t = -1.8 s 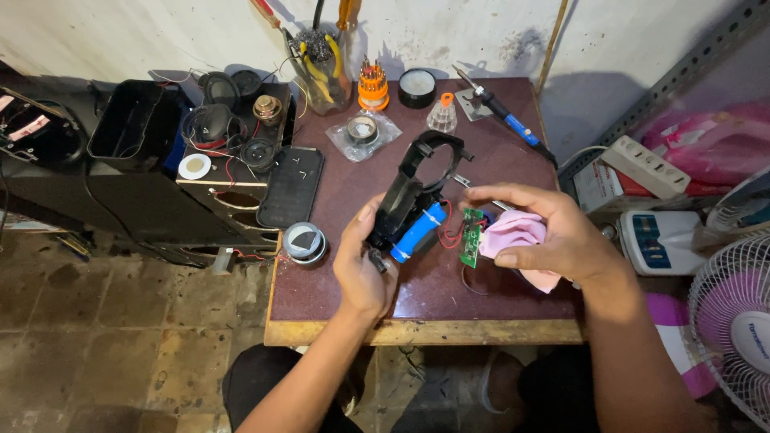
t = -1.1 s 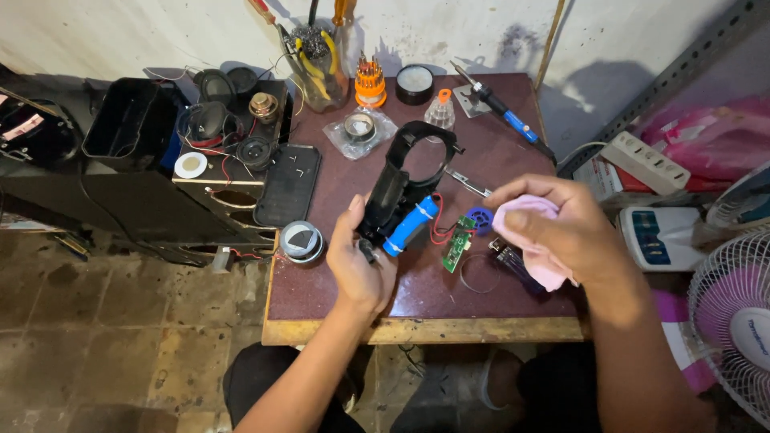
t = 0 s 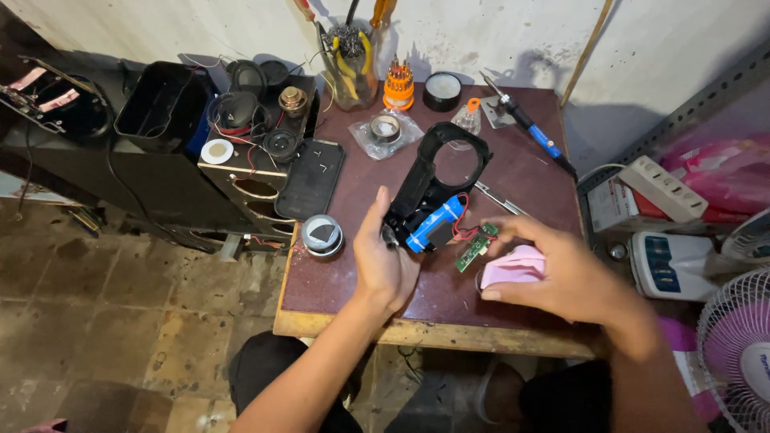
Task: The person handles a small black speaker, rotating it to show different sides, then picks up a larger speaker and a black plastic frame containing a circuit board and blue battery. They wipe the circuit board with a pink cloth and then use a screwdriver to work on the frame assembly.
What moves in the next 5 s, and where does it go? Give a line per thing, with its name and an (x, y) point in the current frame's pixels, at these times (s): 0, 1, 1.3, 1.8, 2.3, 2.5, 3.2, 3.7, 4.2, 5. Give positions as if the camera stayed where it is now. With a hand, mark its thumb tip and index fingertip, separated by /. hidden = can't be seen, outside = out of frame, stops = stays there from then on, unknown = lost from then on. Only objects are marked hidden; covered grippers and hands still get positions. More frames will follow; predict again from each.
black plastic speaker frame with blue battery and circuit board: (436, 189) (430, 186) (430, 185) (430, 184) (451, 193) (452, 192) (454, 199) (454, 199) (451, 193) (453, 188)
pink cloth: (514, 267) (470, 304) (471, 297) stops
left hand: (383, 191)/(426, 176) (381, 183)/(431, 175) (377, 185)/(431, 181) (381, 190)/(419, 171) (407, 201)/(442, 184) (408, 202)/(443, 185) (414, 211)/(449, 189) (413, 213)/(448, 195) (412, 205)/(444, 193) (416, 199)/(435, 216)
right hand: (488, 295)/(485, 232) (466, 315)/(453, 288) (473, 287)/(490, 235) (438, 265)/(494, 188) (441, 254)/(471, 187) (442, 255)/(471, 189) (437, 256)/(476, 196) (440, 250)/(480, 201) (437, 247)/(477, 195) (442, 248)/(478, 186)

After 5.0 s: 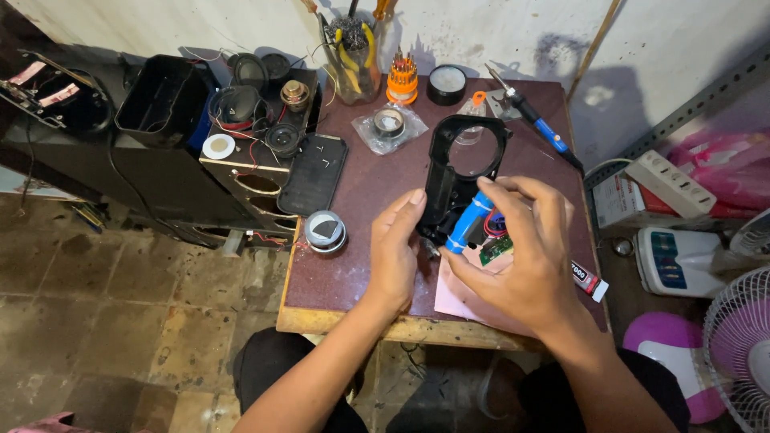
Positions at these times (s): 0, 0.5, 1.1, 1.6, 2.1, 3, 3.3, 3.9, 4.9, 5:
black plastic speaker frame with blue battery and circuit board: (460, 184) (464, 183) (532, 173) (531, 181) (511, 192) (488, 186) (470, 181) (467, 183) (458, 182) (458, 182)
left hand: (421, 195)/(440, 212) (422, 199)/(448, 197) (474, 258)/(487, 219) (479, 267)/(492, 223) (486, 272)/(499, 223) (446, 229)/(469, 204) (443, 206)/(466, 178) (435, 209)/(457, 183) (448, 219)/(456, 195) (449, 221)/(457, 191)
right hand: (448, 245)/(485, 182) (450, 250)/(490, 182) (609, 200)/(559, 164) (617, 202)/(550, 165) (588, 211)/(527, 183) (499, 235)/(498, 176) (459, 246)/(498, 169) (447, 251)/(498, 177) (444, 261)/(495, 175) (447, 258)/(497, 175)

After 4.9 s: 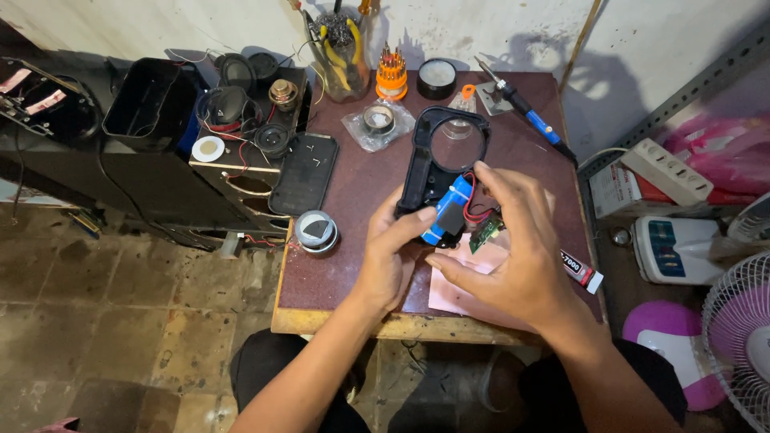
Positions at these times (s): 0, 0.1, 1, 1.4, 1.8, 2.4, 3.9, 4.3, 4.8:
black plastic speaker frame with blue battery and circuit board: (443, 177) (443, 177) (444, 172) (440, 158) (448, 163) (445, 171) (425, 160) (421, 169) (423, 173)
slim metal utility knife: hidden hidden hidden (524, 206) (524, 206) (506, 195) (552, 160) (490, 199) (481, 206)
left hand: (434, 214)/(442, 190) (435, 216)/(444, 185) (451, 229)/(437, 183) (427, 208)/(418, 172) (425, 188)/(423, 173) (414, 182)/(412, 171) (438, 203)/(402, 174) (440, 208)/(396, 181) (442, 209)/(398, 182)
right hand: (432, 256)/(479, 168) (434, 253)/(481, 169) (453, 247)/(476, 180) (489, 203)/(488, 178) (513, 189)/(510, 171) (520, 197)/(522, 181) (552, 172)/(537, 132) (487, 201)/(483, 186) (469, 207)/(472, 196)

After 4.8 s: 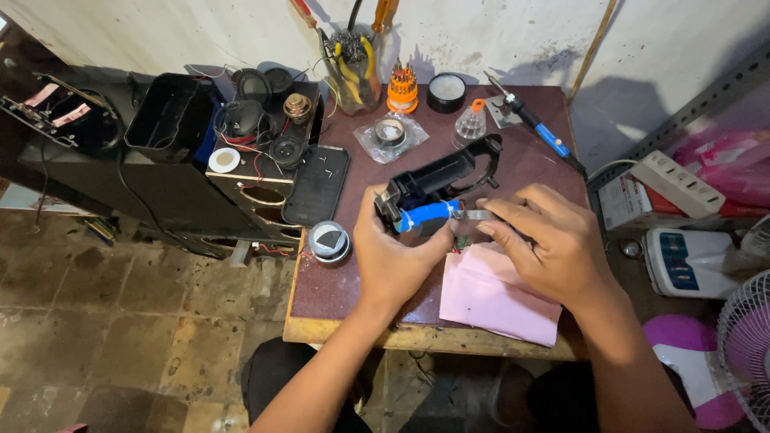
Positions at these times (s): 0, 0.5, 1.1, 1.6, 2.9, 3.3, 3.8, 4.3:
black plastic speaker frame with blue battery and circuit board: (436, 185) (438, 187) (450, 207) (456, 218) (461, 206) (460, 206) (460, 206) (451, 198)
slim metal utility knife: (493, 219) (494, 219) (500, 234) (504, 243) (488, 244) (487, 243) (488, 243) (483, 238)
left hand: (454, 221)/(411, 194) (455, 224)/(413, 195) (459, 239)/(417, 186) (466, 250)/(428, 195) (469, 246)/(432, 202) (468, 243)/(432, 202) (468, 242)/(434, 203) (465, 236)/(425, 204)
right hand: (482, 219)/(484, 209) (480, 218)/(482, 208) (494, 227)/(495, 217) (496, 242)/(504, 227) (505, 248)/(475, 225) (501, 247)/(474, 224) (522, 242)/(474, 224) (527, 237)/(473, 215)

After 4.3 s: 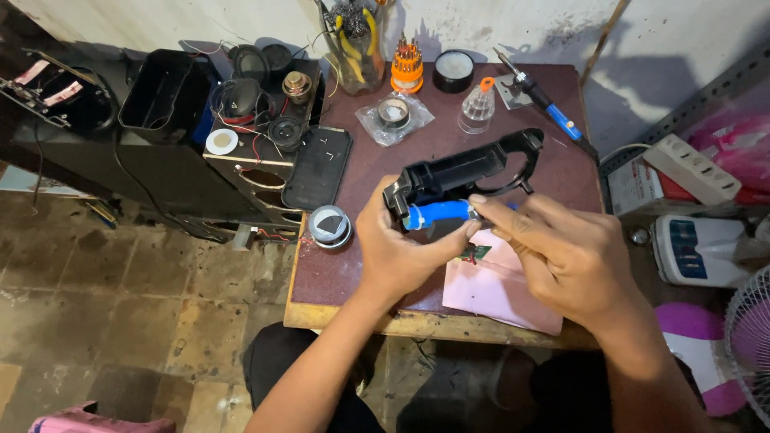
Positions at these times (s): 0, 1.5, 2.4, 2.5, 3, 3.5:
left hand: (472, 223)/(430, 189) (471, 216)/(420, 149) (479, 222)/(432, 155) (479, 221)/(432, 154) (482, 227)/(442, 156) (482, 225)/(443, 161)
right hand: (536, 224)/(480, 201) (502, 231)/(485, 200) (504, 224)/(480, 199) (502, 224)/(480, 200) (499, 235)/(481, 204) (497, 231)/(480, 205)

